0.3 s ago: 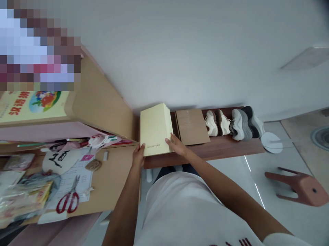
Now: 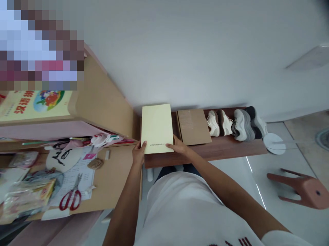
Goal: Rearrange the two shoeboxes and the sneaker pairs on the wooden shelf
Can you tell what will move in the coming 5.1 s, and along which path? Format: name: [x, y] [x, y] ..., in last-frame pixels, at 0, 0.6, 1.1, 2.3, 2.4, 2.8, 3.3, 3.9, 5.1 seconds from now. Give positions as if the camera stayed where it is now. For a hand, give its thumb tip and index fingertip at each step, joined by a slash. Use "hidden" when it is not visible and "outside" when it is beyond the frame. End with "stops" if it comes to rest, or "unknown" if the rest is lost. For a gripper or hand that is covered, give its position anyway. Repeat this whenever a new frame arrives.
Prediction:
brown shoebox: [194, 127] [194, 127] [194, 127] [192, 126] [190, 126] [188, 125] [192, 124] [192, 123] [186, 127]
left hand: [146, 141]/[143, 139] [148, 143]/[146, 141] [153, 136]/[144, 131] [181, 133]/[179, 132] [180, 134]/[176, 132] [187, 134]/[182, 130] unknown
right hand: [165, 146]/[167, 135] [166, 146]/[167, 138] [182, 139]/[187, 126] [202, 131]/[206, 124] [200, 132]/[204, 125] unknown

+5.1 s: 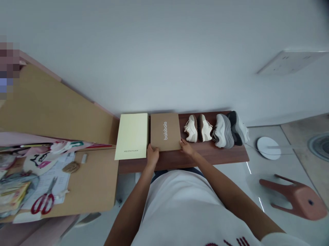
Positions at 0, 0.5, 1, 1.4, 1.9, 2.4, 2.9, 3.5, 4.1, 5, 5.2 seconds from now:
white and gray lace-up sneaker: [224, 131] [224, 131] [224, 131] [224, 131] [224, 131] [224, 131] [224, 131] [224, 131] [222, 130] [222, 123] [221, 122]
white and gray lace-up sneaker: [239, 128] [239, 128] [239, 128] [239, 128] [239, 128] [239, 128] [239, 128] [239, 128] [237, 127] [237, 121] [237, 121]
left hand: [156, 148]/[154, 143] [158, 150]/[151, 144] [173, 146]/[163, 140] [181, 146]/[173, 138] [193, 141]/[188, 136] [191, 140]/[193, 135] [193, 139]/[192, 134] [215, 140]/[215, 133] [219, 146]/[218, 145] [225, 142]/[225, 140] [224, 142]/[225, 139]
right hand: [179, 141]/[178, 138] [179, 140]/[178, 137] [208, 141]/[205, 139] [212, 140]/[208, 138] [208, 140]/[206, 134] [207, 137]/[204, 132] [205, 140]/[204, 137] [231, 135]/[228, 133] [240, 143]/[243, 141] [234, 138]/[233, 137] [232, 137]/[231, 136]

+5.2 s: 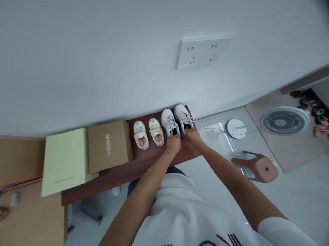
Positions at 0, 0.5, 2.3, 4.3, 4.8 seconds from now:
brown shoebox: [110, 146] [110, 146] [95, 154] [114, 141] [114, 141]
white and gray lace-up sneaker: [170, 124] [170, 122] [171, 126] [171, 126] [176, 126]
white and gray lace-up sneaker: [185, 120] [184, 120] [161, 135] [182, 120] [186, 123]
left hand: [177, 143]/[179, 139] [180, 138]/[180, 136] [108, 185]/[109, 168] [168, 149]/[165, 139] [174, 139]/[176, 139]

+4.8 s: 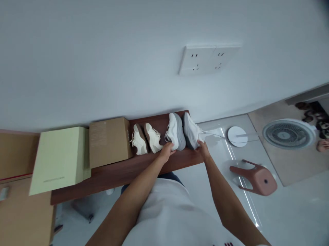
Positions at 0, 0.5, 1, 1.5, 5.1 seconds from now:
pale yellow shoebox: [61, 159] [61, 159] [61, 159] [62, 161] [72, 155]
white and gray lace-up sneaker: [175, 132] [171, 134] [170, 137] stops
left hand: [172, 146]/[174, 145] [167, 153]/[166, 145] [51, 188]/[40, 184] [35, 186]/[47, 180] unknown

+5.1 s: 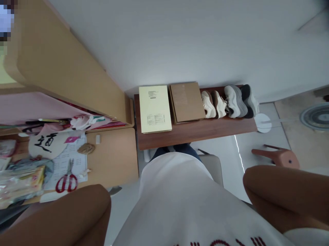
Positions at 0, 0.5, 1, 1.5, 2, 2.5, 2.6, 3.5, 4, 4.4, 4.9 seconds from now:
pale yellow shoebox: [155, 109] [155, 109] [155, 109] [155, 109] [155, 109] [153, 115] [152, 117] [148, 111] [157, 111] [152, 111] [153, 111]

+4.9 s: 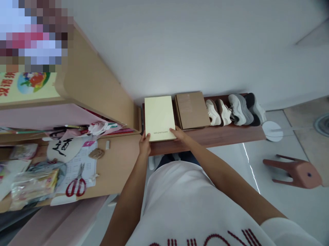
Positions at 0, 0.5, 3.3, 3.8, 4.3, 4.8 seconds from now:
left hand: [150, 133]/[146, 129] [149, 133]/[146, 129] [182, 125]/[183, 123] [183, 130]/[183, 131] unknown
right hand: [169, 129]/[171, 127] [168, 128]/[168, 125] [201, 122]/[198, 117] [217, 120]/[211, 114] [207, 125]/[203, 120] [204, 127]/[201, 121]

